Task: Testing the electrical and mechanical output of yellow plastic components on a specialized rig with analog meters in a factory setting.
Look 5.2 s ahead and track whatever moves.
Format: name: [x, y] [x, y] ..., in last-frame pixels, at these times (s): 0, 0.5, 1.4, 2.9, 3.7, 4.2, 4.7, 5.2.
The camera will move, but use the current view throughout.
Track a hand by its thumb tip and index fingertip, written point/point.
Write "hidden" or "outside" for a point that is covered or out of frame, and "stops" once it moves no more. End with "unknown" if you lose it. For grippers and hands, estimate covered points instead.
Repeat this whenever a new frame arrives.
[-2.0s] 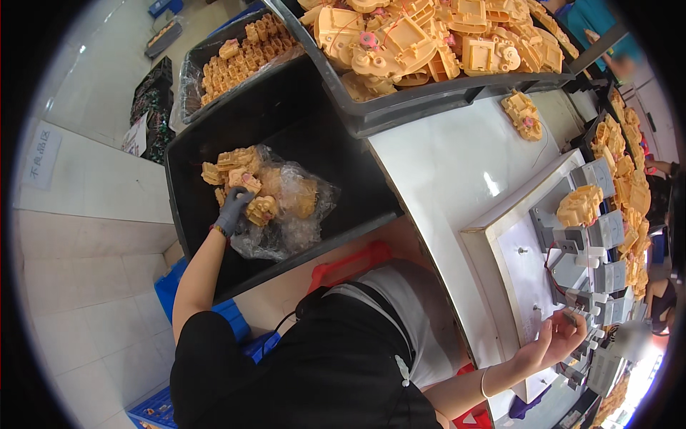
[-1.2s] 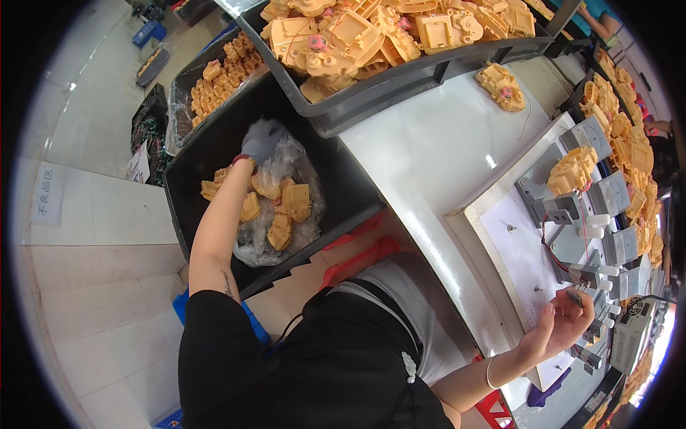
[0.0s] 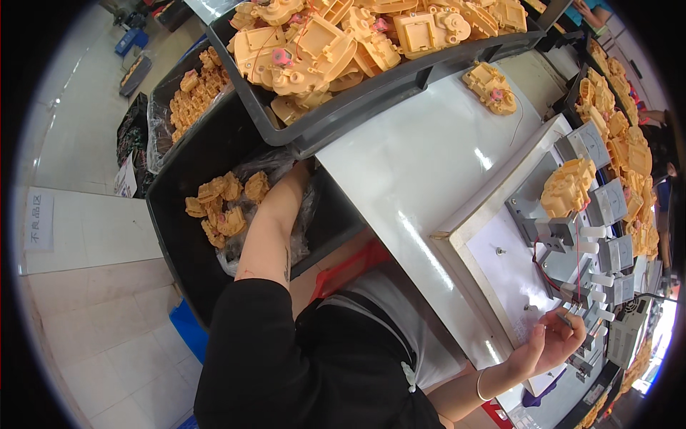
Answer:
yellow plastic gearbox: hidden hidden [225, 211] [604, 217] [590, 249] stops
yellow plastic gearbox: hidden hidden hidden hidden hidden [263, 211] [409, 219] [610, 279]
clear plastic bag: [270, 204] [295, 218] [300, 227] stops
left hand: [337, 162]/[330, 147] [325, 150]/[316, 138] [213, 236]/[233, 180] [616, 230]/[619, 214] [278, 216]/[279, 212] [267, 218]/[268, 208] [400, 245]/[443, 193] [618, 268]/[622, 282]
right hand: [541, 325]/[572, 315] [545, 326]/[575, 318] [520, 319]/[551, 302] [519, 318]/[555, 298] [560, 341]/[586, 339] [553, 351]/[572, 349] [547, 348]/[565, 344] [545, 349]/[563, 346]

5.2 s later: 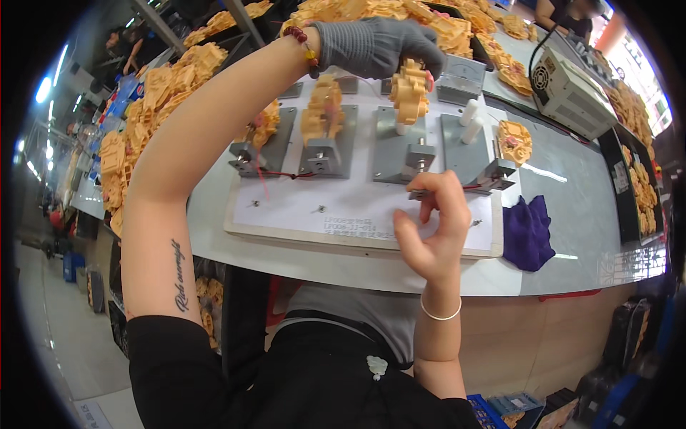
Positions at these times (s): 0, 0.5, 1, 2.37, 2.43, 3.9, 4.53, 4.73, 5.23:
yellow plastic gearbox: [411, 91] [405, 116] stops
yellow plastic gearbox: hidden hidden hidden [453, 76] [466, 90] [479, 128] stops
left hand: [405, 74]/[429, 74] [318, 151]/[357, 119] [211, 299]/[207, 299] [476, 61]/[466, 64] [489, 71]/[475, 76] [285, 223]/[273, 219] [328, 226]/[321, 221] stops
right hand: [401, 214]/[411, 191] [453, 203]/[493, 165] [527, 194]/[537, 182] [477, 214]/[493, 197] [476, 215]/[492, 197] [469, 230]/[480, 232] [399, 235]/[407, 233] [513, 224]/[536, 199] [564, 182]/[528, 144]

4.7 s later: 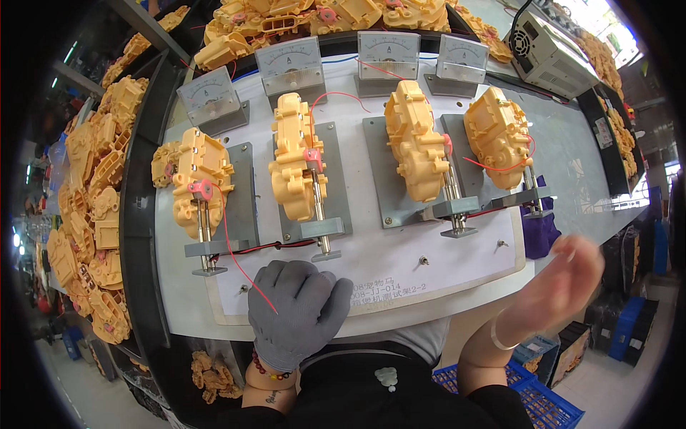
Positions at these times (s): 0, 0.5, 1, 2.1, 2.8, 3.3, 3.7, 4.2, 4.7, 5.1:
left hand: [334, 283]/[326, 283] [335, 280]/[326, 281] [337, 280]/[326, 280] [309, 303]/[299, 303] [179, 273]/[172, 213] [175, 251]/[173, 215] [178, 257]/[185, 222] [249, 315]/[242, 308] [257, 295]/[250, 293] [250, 289]/[244, 288]
right hand: [550, 260]/[567, 220] [590, 196]/[538, 137] [584, 204]/[531, 137] [565, 217]/[552, 158] [538, 241]/[549, 193] [515, 219]/[535, 193] [514, 214]/[528, 190] [519, 217]/[528, 197] [544, 206]/[537, 218] [543, 204]/[536, 218]

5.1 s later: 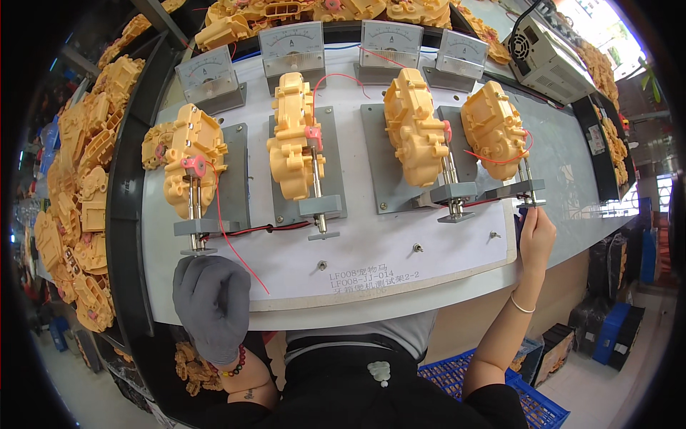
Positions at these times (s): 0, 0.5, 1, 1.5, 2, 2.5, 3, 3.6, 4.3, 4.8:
left hand: [237, 275]/[231, 274] [228, 281]/[226, 269] [236, 271]/[229, 260] [223, 278]/[222, 267] [222, 281]/[224, 272] [225, 280]/[222, 269] [224, 280]/[224, 269] [226, 279]/[226, 269] [225, 280]/[224, 268] [282, 280]/[276, 263]
right hand: [534, 203]/[526, 217] [547, 231]/[553, 213] [495, 236]/[495, 226] [499, 238]/[499, 225] [495, 242]/[499, 227] [493, 237]/[496, 227] [492, 242]/[497, 229] [493, 241]/[499, 228] [493, 241]/[500, 229] [455, 254]/[472, 244]

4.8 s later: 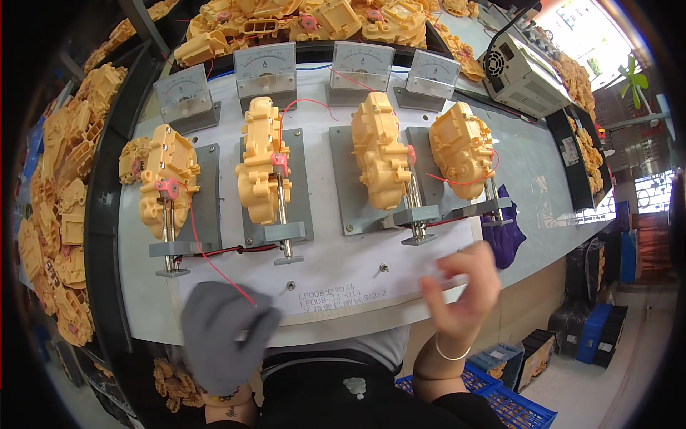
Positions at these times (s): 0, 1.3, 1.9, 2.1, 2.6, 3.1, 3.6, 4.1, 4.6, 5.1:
left hand: [253, 300]/[247, 284] [301, 287]/[289, 271] [299, 285]/[288, 273] [305, 285]/[292, 276] [305, 282]/[292, 276] [303, 281]/[292, 276] [299, 282]/[287, 277] [302, 283]/[288, 277] [303, 284]/[290, 278] [297, 283]/[286, 279]
right hand: [423, 272]/[439, 263] [386, 270]/[392, 261] [383, 269]/[388, 260] stops

